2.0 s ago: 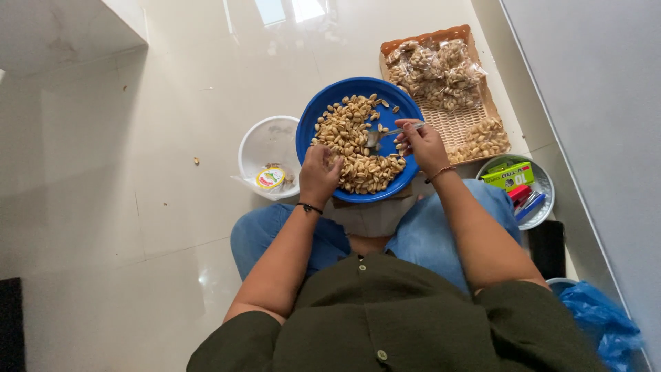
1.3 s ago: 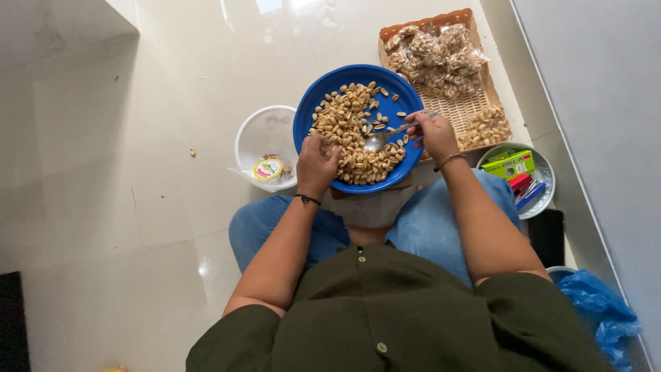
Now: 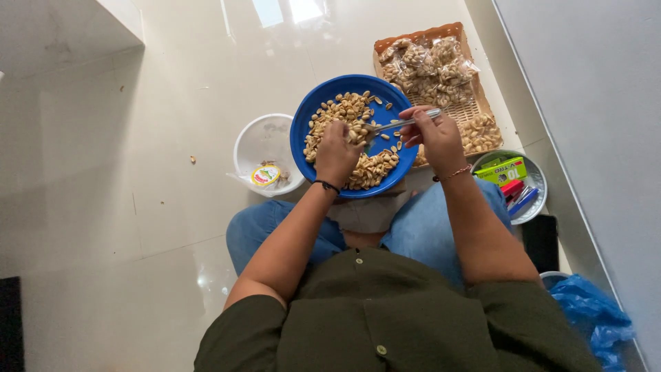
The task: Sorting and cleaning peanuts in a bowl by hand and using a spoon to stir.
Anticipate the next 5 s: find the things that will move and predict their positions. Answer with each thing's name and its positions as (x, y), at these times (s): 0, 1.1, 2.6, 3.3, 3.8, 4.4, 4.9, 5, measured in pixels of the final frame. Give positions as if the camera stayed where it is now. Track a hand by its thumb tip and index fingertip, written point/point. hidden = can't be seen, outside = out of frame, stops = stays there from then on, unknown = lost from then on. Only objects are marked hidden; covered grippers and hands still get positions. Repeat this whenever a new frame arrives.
metal spoon: (397, 124) (388, 126) (390, 124) (405, 136) (397, 142) (424, 138) stops
small clear plastic peanut bag: (353, 134) (338, 140) (354, 137) (347, 134) (348, 134) (358, 150) (363, 153) (363, 153)
left hand: (362, 144)/(347, 136) (346, 144)/(332, 139) (362, 143)/(351, 137) (362, 142)/(353, 120) (355, 138)/(354, 126) (354, 141)/(359, 139) (360, 148)/(366, 145) (362, 142)/(364, 145)
right hand: (419, 112)/(405, 114) (409, 117)/(397, 120) (417, 115)/(403, 119) (428, 131)/(425, 126) (427, 135)/(429, 132) (369, 148)/(365, 141) stops

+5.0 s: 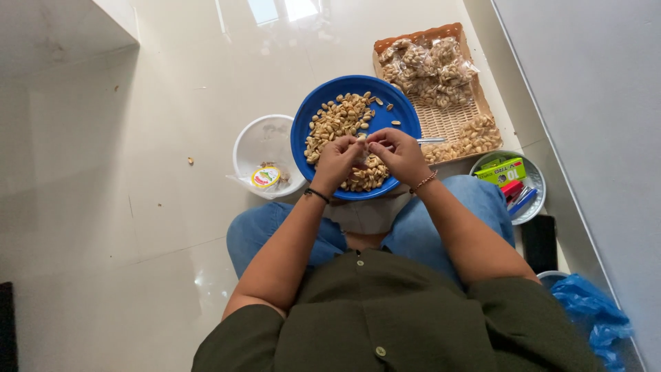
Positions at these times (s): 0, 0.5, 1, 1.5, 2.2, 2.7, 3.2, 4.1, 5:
small clear plastic peanut bag: (362, 153) (361, 148) (361, 149) (362, 137) (366, 142) (367, 144) (367, 140) (367, 147) (367, 137)
left hand: (361, 143)/(363, 145) (368, 152)/(364, 141) (357, 138)/(363, 139) (369, 143)/(362, 129) (368, 148)/(367, 130) (367, 150)/(368, 135) (365, 146)/(366, 132) (365, 142)/(365, 139) (362, 135)/(364, 130)
right hand: (371, 147)/(369, 141) (368, 148)/(371, 144) (359, 167)/(366, 145) (371, 146)/(373, 132) (376, 141)/(377, 135) (377, 139)/(376, 136) (377, 140)/(376, 134) (370, 146)/(373, 141) (363, 144)/(370, 136)

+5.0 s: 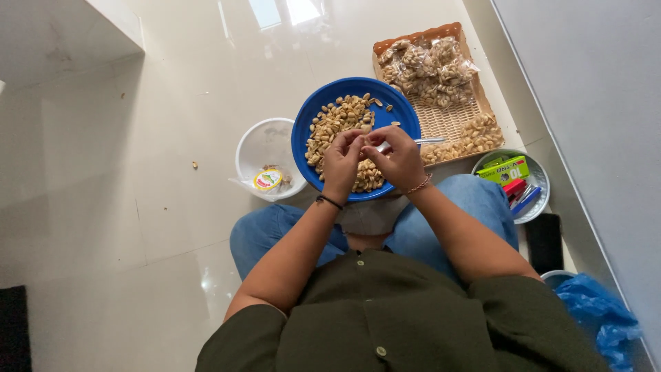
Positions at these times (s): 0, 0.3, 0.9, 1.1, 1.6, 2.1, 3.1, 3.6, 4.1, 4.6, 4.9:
small clear plastic peanut bag: (365, 139) (360, 137) (365, 144) (369, 145) (371, 145) (398, 128) (456, 134) (456, 137) hidden hidden hidden
left hand: (360, 138)/(362, 133) (365, 144)/(357, 122) (375, 152)/(368, 135) (381, 156)/(370, 133) (381, 156)/(373, 145) (372, 161)/(359, 130) (316, 151)/(308, 133) (318, 151)/(313, 135) (311, 150)/(302, 133) (281, 158)/(273, 145) (288, 164)/(288, 161)
right hand: (361, 146)/(367, 139) (374, 143)/(371, 138) (377, 140)/(380, 121) (382, 138)/(380, 136) (376, 142)/(379, 135) (402, 128)/(408, 123) (455, 134)/(460, 128) (453, 138)/(464, 130) (452, 140)/(462, 129) (455, 121)/(466, 111) (457, 123)/(464, 114)

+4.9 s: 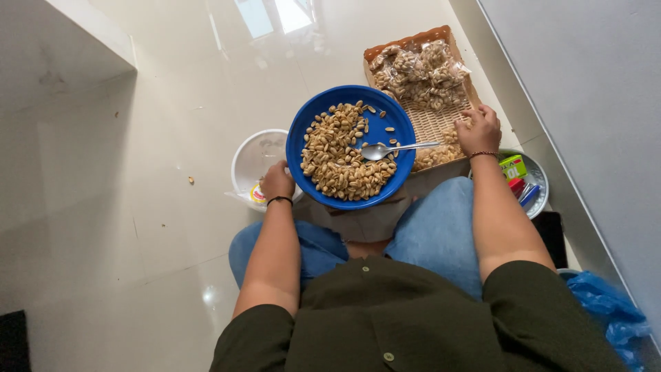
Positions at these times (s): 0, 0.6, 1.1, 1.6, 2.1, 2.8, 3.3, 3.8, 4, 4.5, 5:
small clear plastic peanut bag: hidden (250, 178) (271, 141) (353, 131) (359, 140) (349, 141) (345, 139) (344, 150) (345, 151) (356, 156) (350, 163)
left hand: (288, 170)/(288, 167) (269, 158)/(266, 161) (258, 131)/(254, 134) (342, 138)/(338, 136) (351, 150)/(352, 145) (344, 155)/(339, 162) (345, 156)/(341, 162) (354, 159)/(353, 164) (356, 162)/(351, 169) (358, 177)/(360, 140) (352, 173)/(353, 157)
right hand: (456, 121)/(463, 113) (454, 123)/(460, 115) (462, 89)/(465, 87) (367, 133)/(364, 132) (370, 137)/(370, 143) (356, 155)/(351, 151) (354, 155)/(349, 152) (357, 157)/(351, 155) (360, 159)/(351, 156) (360, 167)/(357, 163) (354, 172)/(351, 167)

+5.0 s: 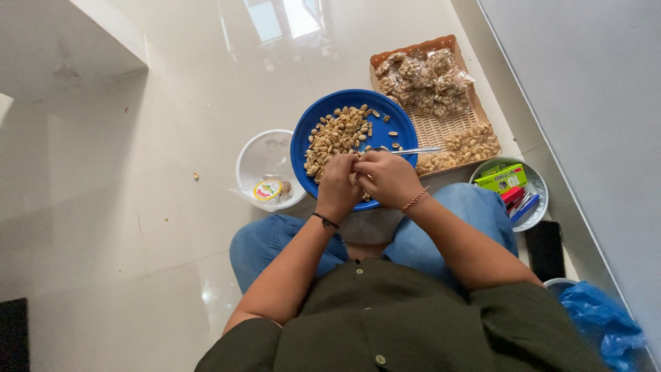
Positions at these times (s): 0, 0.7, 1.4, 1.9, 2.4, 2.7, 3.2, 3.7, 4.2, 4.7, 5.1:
metal spoon: (405, 152) (404, 156) (401, 149) (369, 160) (412, 153) (408, 160) (400, 155) (386, 158) (382, 157) (389, 143) (411, 124)
small clear plastic peanut bag: (355, 167) (328, 167) (329, 165) (335, 166) (335, 166) (335, 166) (334, 166) (334, 167) (332, 168) (322, 163) (343, 143)
left hand: (358, 178)/(359, 162) (330, 170)/(327, 165) (330, 169)/(328, 164) (336, 173)/(335, 166) (336, 175)/(334, 167) (338, 175)/(334, 168) (336, 174)/(334, 168) (336, 175)/(333, 169) (335, 177)/(331, 170) (324, 171)/(320, 166) (342, 149)/(337, 143)
right hand: (359, 177)/(356, 171) (427, 149)/(437, 142) (420, 143)/(423, 135) (376, 152)/(375, 150) (430, 125)/(429, 138) (424, 132)/(422, 142) (414, 136)/(409, 143) (398, 148)/(390, 152) (400, 144)/(391, 148) (419, 128)/(407, 133) (449, 106)/(436, 113)

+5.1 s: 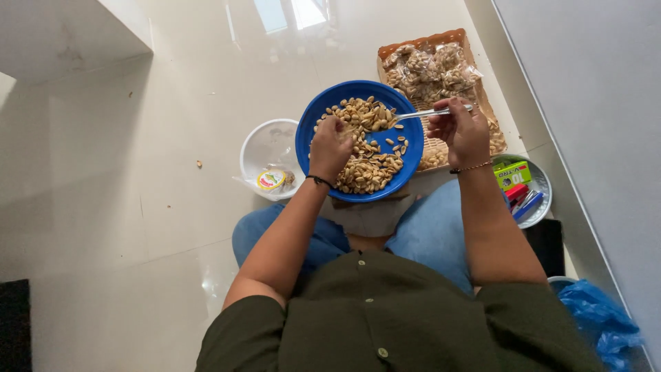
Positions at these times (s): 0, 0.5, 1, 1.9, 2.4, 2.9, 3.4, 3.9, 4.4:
metal spoon: (418, 114) (401, 128) (396, 125) (399, 123) (409, 127) (403, 150) (428, 145) stops
small clear plastic peanut bag: (347, 132) (364, 136) (352, 141) (346, 140) (351, 141) (348, 145) (360, 149) (362, 156) (361, 156)
left hand: (346, 139)/(341, 132) (366, 144)/(361, 132) (353, 147)/(349, 140) (342, 149)/(341, 139) (352, 145)/(349, 137) (352, 142)/(351, 132) (363, 147)/(362, 146) (373, 165)/(370, 154) (369, 162)/(369, 158)
right hand: (456, 98)/(442, 104) (420, 112)/(411, 120) (419, 116)/(407, 122) (435, 109)/(422, 115) (438, 113)/(427, 119) (425, 142)/(427, 138) (374, 146)/(367, 135) (374, 154)/(374, 149) (372, 156)/(372, 149)

